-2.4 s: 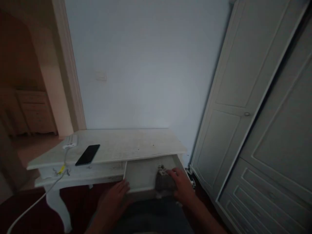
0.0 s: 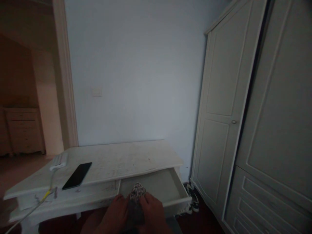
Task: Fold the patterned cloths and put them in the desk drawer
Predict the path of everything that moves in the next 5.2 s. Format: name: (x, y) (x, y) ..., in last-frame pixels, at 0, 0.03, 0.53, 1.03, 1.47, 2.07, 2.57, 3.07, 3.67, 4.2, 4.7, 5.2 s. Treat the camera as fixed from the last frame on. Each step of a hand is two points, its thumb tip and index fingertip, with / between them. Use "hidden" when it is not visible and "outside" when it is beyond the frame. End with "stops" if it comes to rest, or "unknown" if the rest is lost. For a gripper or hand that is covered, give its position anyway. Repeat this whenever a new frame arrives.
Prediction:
brown patterned cloth: (136, 200) (135, 200) (178, 196) (156, 196) (136, 201) (162, 196) (124, 196) (138, 189) (170, 191) (167, 212) (170, 206) (148, 206)
right hand: (136, 227)/(138, 202) (136, 227)/(138, 203) (183, 212)/(180, 194) (159, 212)/(158, 193) (137, 231)/(137, 204) (168, 217)/(164, 194) (122, 218)/(126, 202) (138, 211)/(144, 173) (175, 207)/(171, 198) (165, 224)/(165, 192) (176, 220)/(173, 199) (146, 211)/(149, 201)

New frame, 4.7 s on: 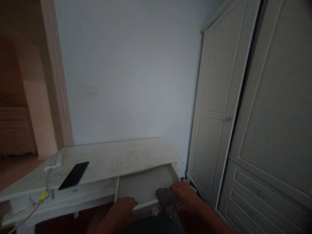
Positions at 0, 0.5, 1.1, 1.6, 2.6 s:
brown patterned cloth: (168, 200) (147, 201) (134, 210) (147, 205) (136, 205)
left hand: (135, 216)/(136, 211) (143, 221)/(142, 195) (131, 227)/(134, 197) (146, 216)/(147, 202) (130, 212)/(136, 205)
right hand: (174, 212)/(171, 193) (146, 205)/(148, 196) (132, 227)/(130, 203) (162, 213)/(163, 198) (163, 211)/(164, 197)

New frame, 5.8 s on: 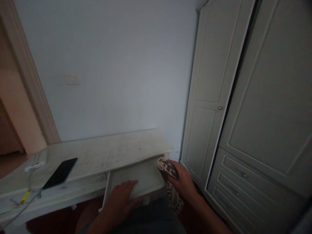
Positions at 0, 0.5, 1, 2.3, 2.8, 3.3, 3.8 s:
brown patterned cloth: (169, 179) (146, 191) (137, 192) (153, 173) (144, 175) (123, 186) (132, 203)
white desk drawer: (139, 181) (139, 182) (140, 188) (138, 189) (139, 189) (141, 187) (142, 185)
left hand: (138, 198)/(138, 182) (131, 208)/(132, 204) (132, 222)/(134, 215) (134, 222)/(134, 210) (135, 221)/(135, 214) (134, 218)/(136, 214) (132, 219)/(135, 213)
right hand: (165, 176)/(164, 164) (145, 190)/(144, 176) (138, 203)/(133, 184) (151, 180)/(152, 162) (143, 169)/(142, 162) (119, 191)/(117, 177) (128, 208)/(116, 203)

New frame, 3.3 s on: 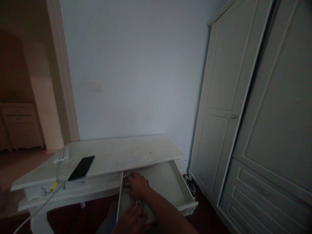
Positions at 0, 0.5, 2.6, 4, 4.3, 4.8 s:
brown patterned cloth: (133, 189) (142, 208) (157, 186) (140, 178) (154, 168) (159, 172)
left hand: (144, 224)/(145, 219) (142, 225)/(144, 218) (148, 203)/(144, 190) (127, 189)/(130, 184) (130, 187)/(128, 186) (148, 168)/(149, 169)
right hand: (129, 193)/(128, 179) (138, 211)/(127, 205) (154, 186)/(153, 172) (154, 165)/(155, 161) (164, 151)/(163, 149) (168, 147)/(164, 139)

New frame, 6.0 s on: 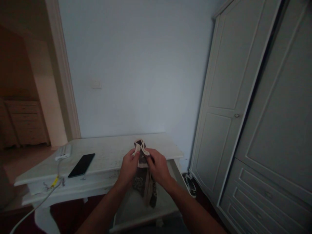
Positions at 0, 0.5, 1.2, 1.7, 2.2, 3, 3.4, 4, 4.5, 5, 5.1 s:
brown patterned cloth: (143, 174) (145, 180) (145, 179) (144, 185) (145, 181) (154, 182) (149, 186) (155, 186) stops
left hand: (143, 149)/(143, 150) (141, 153)/(142, 150) (139, 154)/(139, 159) (142, 155)/(143, 156) (138, 169)/(132, 149) (140, 177)/(141, 177) (139, 166)/(134, 182) (143, 179)/(140, 184) (137, 171)/(139, 175) (136, 188)/(145, 192) (135, 189)/(143, 192)
right hand: (147, 156)/(142, 150) (136, 170)/(137, 154) (149, 150)/(145, 152) (143, 158)/(139, 152) (149, 155)/(147, 158) (157, 153)/(155, 157) (158, 158)/(156, 163) (157, 163)/(155, 166) (159, 163)/(156, 166) stops

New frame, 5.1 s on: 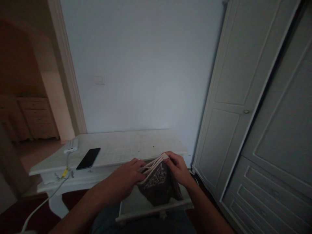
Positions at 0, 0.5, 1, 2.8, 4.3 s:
brown patterned cloth: (158, 181) (156, 179) (147, 174) (155, 188) (159, 187)
left hand: (139, 182)/(148, 186) (144, 184)/(146, 176) (141, 150)/(139, 152) (146, 185)/(147, 176) (158, 171)/(155, 165)
right hand: (164, 158)/(161, 161) (163, 153)/(161, 156) (163, 145)/(160, 148) (159, 184)/(159, 171) (161, 178)/(160, 167)

